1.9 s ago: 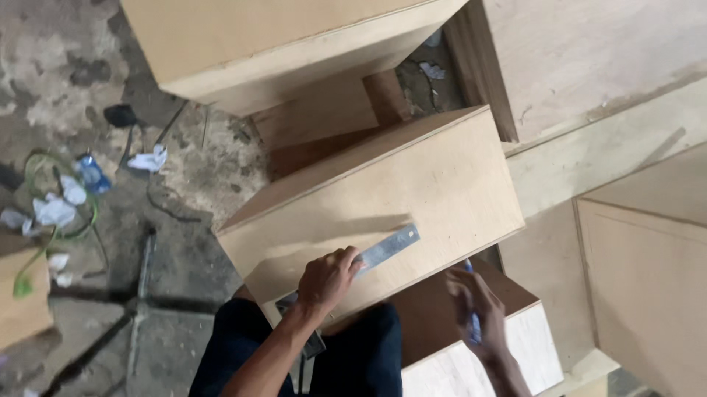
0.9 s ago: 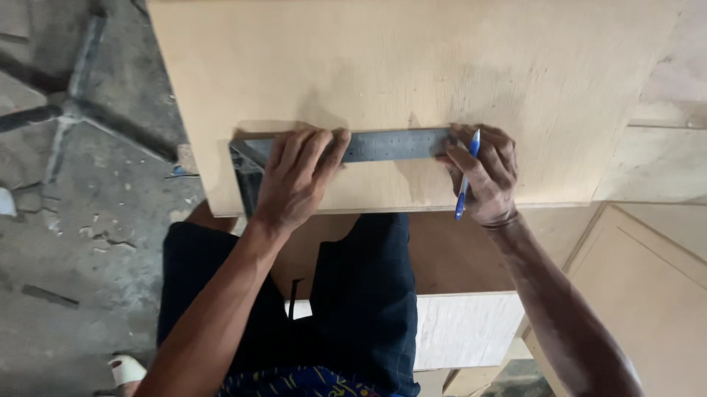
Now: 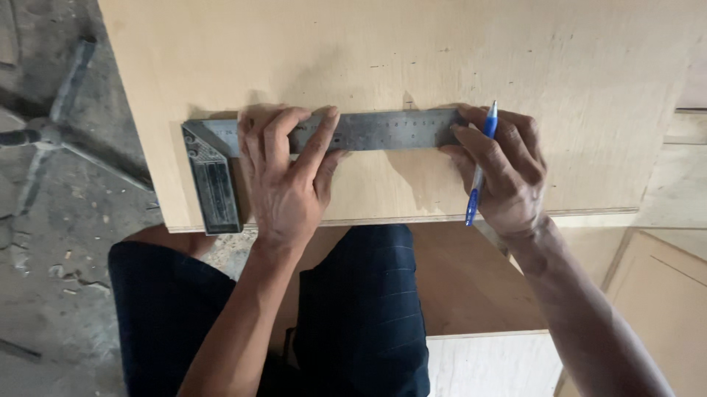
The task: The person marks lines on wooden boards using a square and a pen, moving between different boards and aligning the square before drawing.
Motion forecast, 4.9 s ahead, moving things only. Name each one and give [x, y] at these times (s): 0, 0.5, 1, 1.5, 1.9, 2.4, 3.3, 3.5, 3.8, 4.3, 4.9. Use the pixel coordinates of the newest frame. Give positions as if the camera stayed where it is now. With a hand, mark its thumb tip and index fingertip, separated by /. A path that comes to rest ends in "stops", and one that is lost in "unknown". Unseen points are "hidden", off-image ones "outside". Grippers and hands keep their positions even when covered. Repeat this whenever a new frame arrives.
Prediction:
metal try square with black handle: [320, 133] [322, 132] [321, 133] [321, 133] [319, 132] [323, 132] [319, 132] [319, 136] [307, 133] [290, 134] [289, 135]
blue ballpoint pen: [482, 164] [481, 163] [482, 163] [553, 160] [545, 151] [547, 145] [550, 133] [552, 136] [445, 121] [419, 105] [408, 105]
left hand: [346, 146]/[339, 108] [348, 146]/[339, 110] [347, 145]/[340, 111] [345, 146]/[338, 116] [346, 148]/[335, 112] [347, 148]/[338, 113] [347, 146]/[338, 114] [345, 145]/[335, 115] [340, 145]/[332, 116] [334, 144]/[326, 116] [336, 144]/[323, 115]
right hand: [443, 140]/[454, 130] [445, 139]/[457, 128] [445, 136]/[456, 129] [538, 115]/[521, 102] [512, 129]/[515, 125] [507, 119]/[512, 130] [505, 116]/[510, 130] [507, 122]/[512, 132] [396, 126]/[395, 110] [366, 103]/[379, 106] [348, 100]/[368, 106]

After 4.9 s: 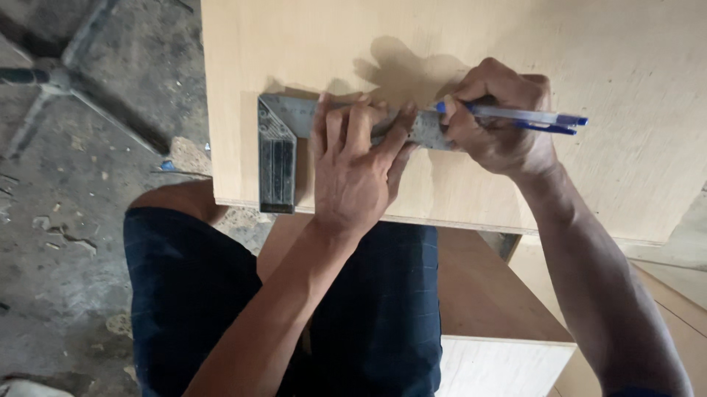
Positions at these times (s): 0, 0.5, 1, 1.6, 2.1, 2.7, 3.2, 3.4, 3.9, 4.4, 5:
metal try square with black handle: [376, 124] [376, 123] [378, 122] [396, 116] [403, 65] [420, 115] outside outside outside outside outside
blue ballpoint pen: [508, 114] [512, 111] [517, 108] [598, 86] outside outside outside outside outside outside outside
left hand: [422, 139]/[416, 109] [420, 139]/[416, 107] [420, 138]/[417, 108] [424, 131]/[422, 103] [413, 103]/[423, 47] [390, 143]/[417, 92] outside/[290, 394] outside outside outside outside
right hand: [446, 98]/[462, 108] [450, 95]/[464, 106] [452, 94]/[468, 107] [547, 63]/[562, 82] [537, 383]/[509, 387] [393, 395]/outside outside outside outside outside outside

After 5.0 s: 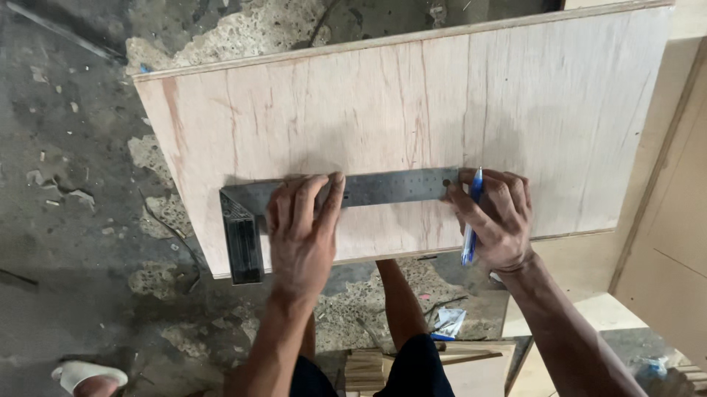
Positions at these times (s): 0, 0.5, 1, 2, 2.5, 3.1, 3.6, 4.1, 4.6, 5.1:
blue ballpoint pen: [473, 215] [474, 211] [476, 208] [468, 204] [467, 201] [469, 202] [469, 202] [518, 213] [509, 203] [506, 196]
left hand: [340, 204]/[340, 178] [354, 203]/[339, 174] [356, 205]/[341, 174] [351, 200]/[340, 168] [348, 198]/[338, 167] [346, 196]/[339, 169] stops
right hand: [451, 193]/[451, 191] [449, 189]/[451, 184] [447, 187]/[451, 181] [438, 186]/[443, 181] [437, 183]/[442, 177] [437, 183]/[443, 177] [439, 189]/[445, 172] [488, 180]/[488, 182] [474, 176]/[481, 177] [467, 171]/[475, 176]

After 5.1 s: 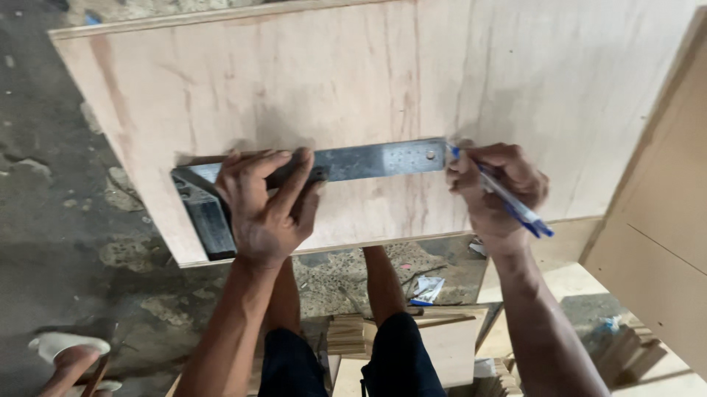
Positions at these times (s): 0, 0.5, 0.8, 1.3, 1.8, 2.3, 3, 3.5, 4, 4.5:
metal try square with black handle: [307, 167] [314, 166] [306, 167] [272, 174] [273, 173] [272, 171] [275, 173] [306, 199] [298, 272] [317, 198]
blue ballpoint pen: [499, 190] [512, 189] [525, 188] [397, 165] [384, 159] [384, 158] [403, 130] [580, 203] [545, 298] [364, 293]
left hand: [320, 180]/[315, 155] [324, 182]/[319, 155] [320, 180]/[315, 158] [308, 181]/[302, 157] [307, 180]/[303, 155] [309, 179]/[305, 153] [309, 181]/[304, 154] [232, 245]/[184, 233] [313, 363]/[315, 325] [305, 289]/[325, 251]
right hand: [458, 160]/[467, 165] [463, 155]/[474, 168] [451, 162]/[453, 159] [340, 150]/[346, 152] [325, 145]/[343, 154] [325, 143]/[347, 154] [351, 149]/[355, 133] [581, 157]/[584, 141] [571, 260]/[551, 244] [344, 267]/[339, 262]

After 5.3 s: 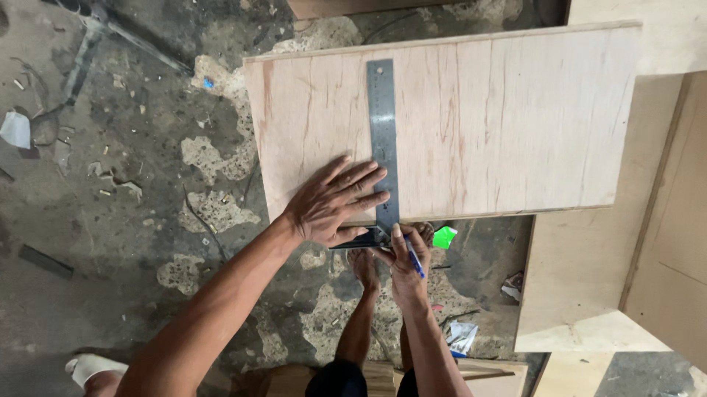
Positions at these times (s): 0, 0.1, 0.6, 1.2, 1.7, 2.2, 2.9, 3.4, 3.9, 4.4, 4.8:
metal try square with black handle: [384, 160] [385, 158] [384, 157] [386, 154] [388, 153] [387, 153] [388, 157] [480, 149] stops
blue ballpoint pen: [413, 255] [413, 256] [464, 278] [439, 200] [425, 141] [428, 193] [538, 213] [549, 209] [532, 209] [552, 152] [531, 140]
left hand: [366, 232]/[391, 195] [366, 231]/[391, 195] [367, 230]/[394, 193] [368, 228]/[395, 192] [368, 223]/[396, 191] [369, 229]/[396, 194] [371, 231]/[396, 195] [462, 217]/[487, 183] stops
right hand: [397, 227]/[391, 228] [396, 227]/[390, 228] [436, 238]/[422, 230] [420, 181]/[427, 176] [410, 128]/[410, 124] [419, 176]/[414, 180] [535, 187]/[526, 188] [535, 189]/[525, 178] [519, 198]/[509, 186] [539, 134]/[535, 131] [517, 130]/[520, 124]

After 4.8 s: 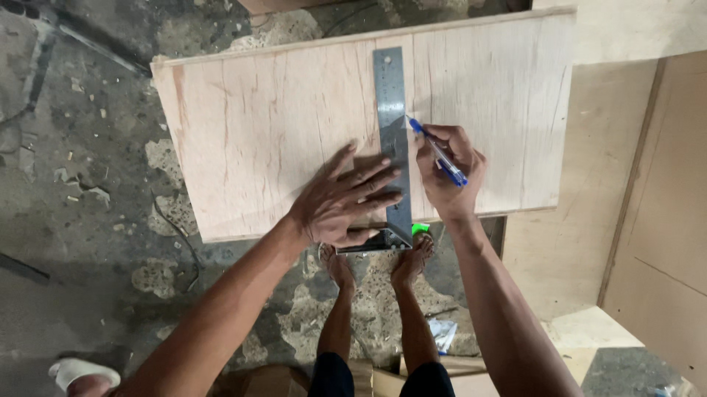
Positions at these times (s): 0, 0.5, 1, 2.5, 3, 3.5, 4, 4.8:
metal try square with black handle: [395, 154] [396, 155] [395, 161] outside outside outside outside outside
blue ballpoint pen: [436, 150] [439, 150] [448, 188] hidden outside outside outside outside
left hand: [377, 232]/[405, 197] [375, 233]/[404, 198] [377, 233]/[402, 194] outside outside outside outside outside
right hand: [420, 139]/[424, 133] [423, 132]/[423, 130] [420, 169]/[426, 173] unknown

